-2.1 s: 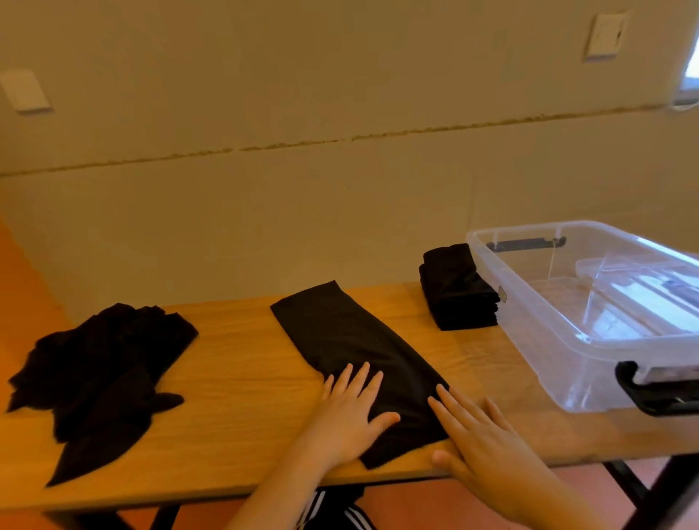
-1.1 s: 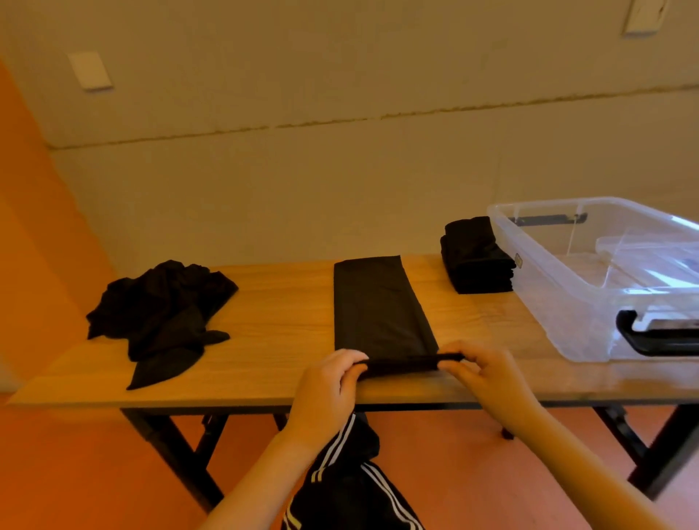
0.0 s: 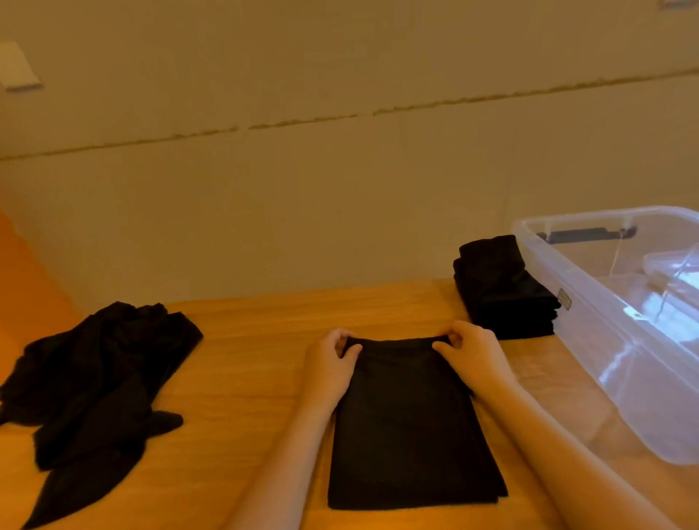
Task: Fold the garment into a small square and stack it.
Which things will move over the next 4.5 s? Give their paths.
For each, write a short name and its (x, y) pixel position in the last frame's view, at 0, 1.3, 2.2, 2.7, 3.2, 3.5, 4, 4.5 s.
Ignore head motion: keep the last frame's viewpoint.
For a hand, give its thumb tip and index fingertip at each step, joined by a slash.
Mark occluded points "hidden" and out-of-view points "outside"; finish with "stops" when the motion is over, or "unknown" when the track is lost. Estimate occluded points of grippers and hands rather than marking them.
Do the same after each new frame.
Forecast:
black folded garment: (411, 421) (407, 427) (420, 448) (405, 411) (407, 414) (408, 404) (425, 407) (547, 414)
left hand: (355, 338)/(357, 332) (350, 476)/(326, 444) (367, 432)/(371, 432) (353, 379)/(338, 371) (336, 388)/(327, 367) (391, 415)/(373, 374) (376, 380)/(372, 393) (391, 377)/(392, 373)
right hand: (433, 340)/(437, 338) (484, 463)/(501, 492) (471, 416)/(464, 402) (448, 377)/(449, 360) (484, 362)/(475, 343) (394, 403)/(389, 362) (437, 426)/(434, 368) (479, 401)/(483, 355)

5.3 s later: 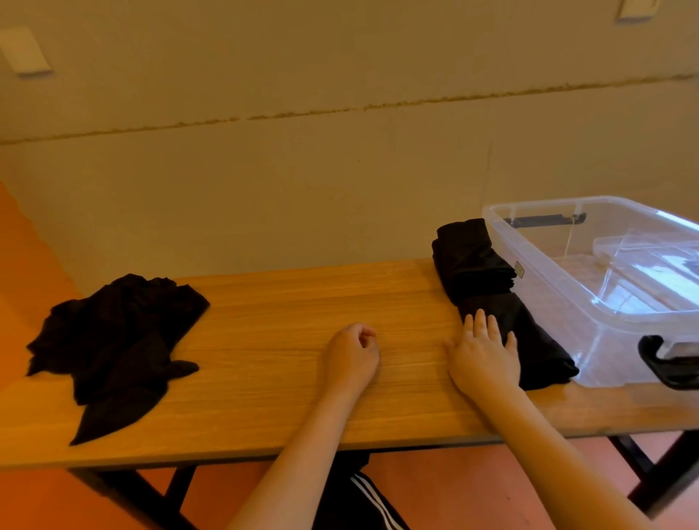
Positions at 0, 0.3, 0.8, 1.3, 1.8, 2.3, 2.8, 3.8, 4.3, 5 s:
black folded garment: (522, 341) (505, 338) stops
black sleeveless top: (137, 333) (137, 333) (137, 333) (166, 336) (205, 346) (243, 326) (291, 299) (317, 293) (308, 293) (370, 293)
crumpled black garment: (71, 342) (71, 342) (71, 342) (71, 342) (71, 342) (71, 342) (107, 344) outside stops
left hand: (369, 331)/(375, 329) (354, 324)/(353, 313) (167, 371)/(133, 350) (226, 361)/(231, 358) (245, 359)/(260, 342) (213, 379)/(175, 347) (236, 356)/(210, 326) (381, 310)/(356, 277) (375, 213)/(387, 238) (369, 214)/(361, 213)
right hand: (449, 334)/(472, 309) (361, 333)/(379, 306) (273, 347)/(291, 321) (285, 342)/(287, 325) (270, 368)/(277, 336) (340, 305)/(337, 315) (366, 278)/(369, 251) (411, 226)/(406, 218) (415, 180)/(408, 172) (412, 179)/(419, 192)

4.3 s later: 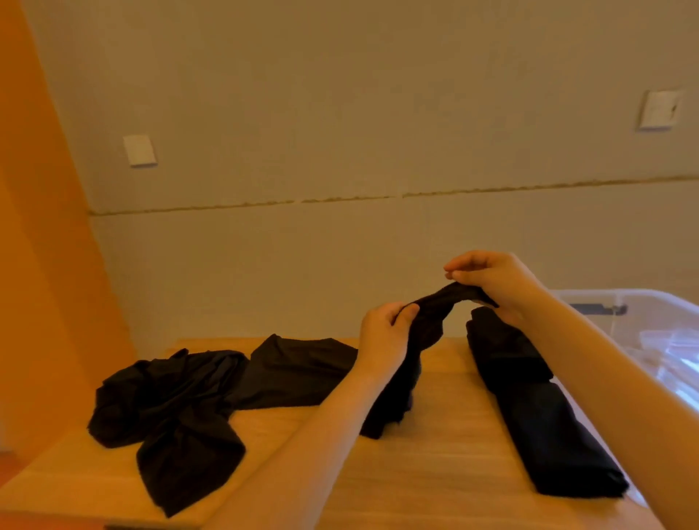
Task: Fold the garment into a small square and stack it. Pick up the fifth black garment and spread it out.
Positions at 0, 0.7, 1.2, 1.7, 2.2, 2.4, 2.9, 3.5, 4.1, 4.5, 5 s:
black sleeveless top: (349, 372) (409, 380) (417, 381) (394, 342) (383, 358) (384, 344) (423, 379) (395, 371) (361, 343) (353, 298) (417, 216)
left hand: (413, 301)/(424, 325) (409, 305)/(402, 303) (349, 291)/(341, 305) (267, 225)/(286, 242) (250, 249)/(252, 272) (230, 245)/(243, 260) (372, 230)/(365, 223) (321, 199)/(336, 209) (281, 196)/(279, 210) (213, 137)/(221, 148) (225, 84)/(228, 91)
right hand: (450, 273)/(443, 267) (448, 276)/(455, 289) (504, 228)/(497, 247) (527, 202)/(518, 216) (485, 212)/(483, 235) (498, 215)/(500, 242) (412, 223)/(412, 237) (411, 292)/(411, 304) (442, 278)/(450, 286) (503, 221)/(506, 231) (599, 43)/(595, 54)

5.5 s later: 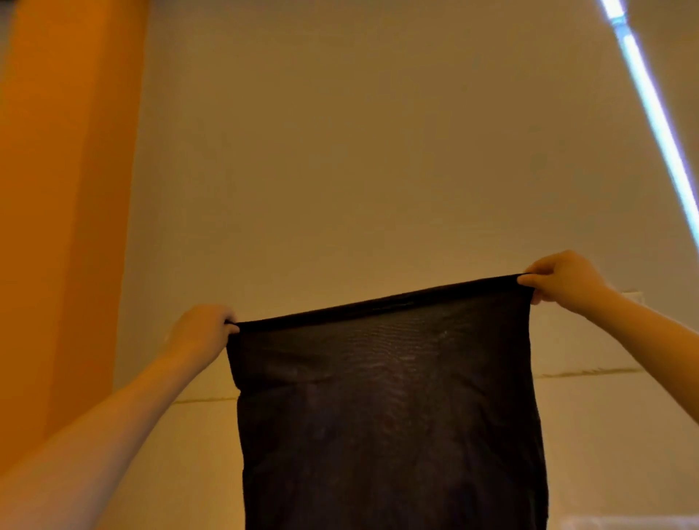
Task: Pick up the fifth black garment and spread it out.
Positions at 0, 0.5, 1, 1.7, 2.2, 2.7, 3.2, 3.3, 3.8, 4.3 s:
black sleeveless top: (388, 421) (378, 438) (385, 453) (381, 372) (384, 496) outside outside outside outside outside
left hand: (233, 319)/(234, 331) (236, 317)/(236, 328) (234, 372)/(234, 380) (277, 288)/(279, 288) (221, 470)/(229, 472) outside outside outside outside outside
right hand: (518, 279)/(519, 290) (512, 282)/(513, 291) (497, 327)/(497, 334) (469, 265)/(470, 264) (522, 441)/(521, 448) outside outside outside outside outside

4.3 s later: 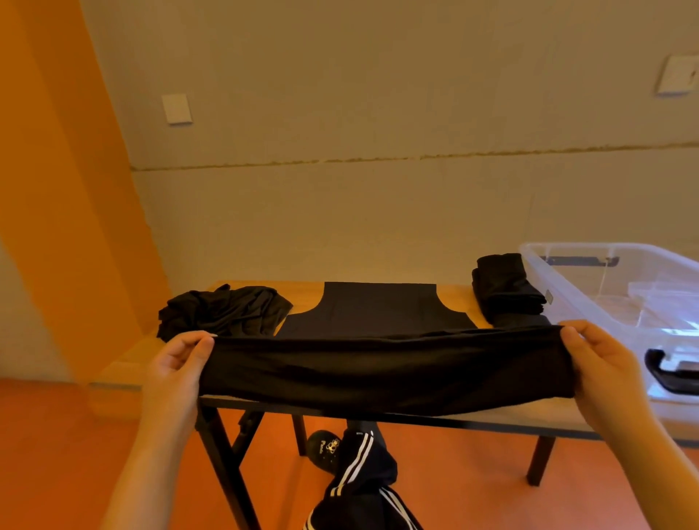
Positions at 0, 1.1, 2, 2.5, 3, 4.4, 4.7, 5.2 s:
black sleeveless top: (382, 350) (394, 359) (375, 327) (373, 326) (377, 324) (376, 335) stops
left hand: (208, 334)/(219, 336) (215, 302)/(224, 305) (333, 281)/(326, 269) (305, 317)/(297, 298) (275, 315)/(274, 294) (258, 366)/(253, 367) stops
right hand: (580, 335)/(544, 333) (584, 298)/(557, 300) (411, 274)/(414, 257) (411, 330)/(412, 312) (413, 335)/(416, 314) (479, 379)/(494, 376) (478, 379)/(485, 374) (493, 380)/(513, 388)

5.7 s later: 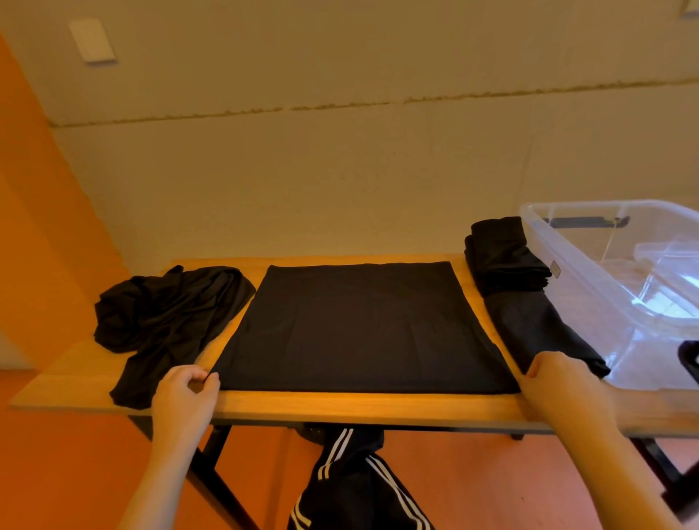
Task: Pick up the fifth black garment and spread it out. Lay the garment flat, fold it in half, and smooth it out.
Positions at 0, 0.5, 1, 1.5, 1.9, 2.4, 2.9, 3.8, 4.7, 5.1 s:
black sleeveless top: (363, 328) (362, 327) (361, 334) (361, 320) (361, 320) (361, 320) (361, 320) (361, 320) (361, 320) (357, 313)
left hand: (213, 373)/(211, 376) (212, 372)/(209, 372) (210, 379)/(202, 401) (318, 315)/(304, 294) (316, 315)/(295, 295) (339, 302)/(322, 279) (301, 277)/(287, 266) (298, 271)/(286, 262) (287, 324)/(275, 302) (228, 359)/(214, 352)
right hand: (524, 371)/(533, 387) (488, 376)/(509, 366) (512, 368)/(516, 377) (393, 306)/(400, 284) (410, 298)/(429, 280) (382, 286)/(400, 271) (392, 270)/(404, 254) (387, 262)/(400, 247) (386, 309)/(393, 285) (464, 348)/(470, 326)

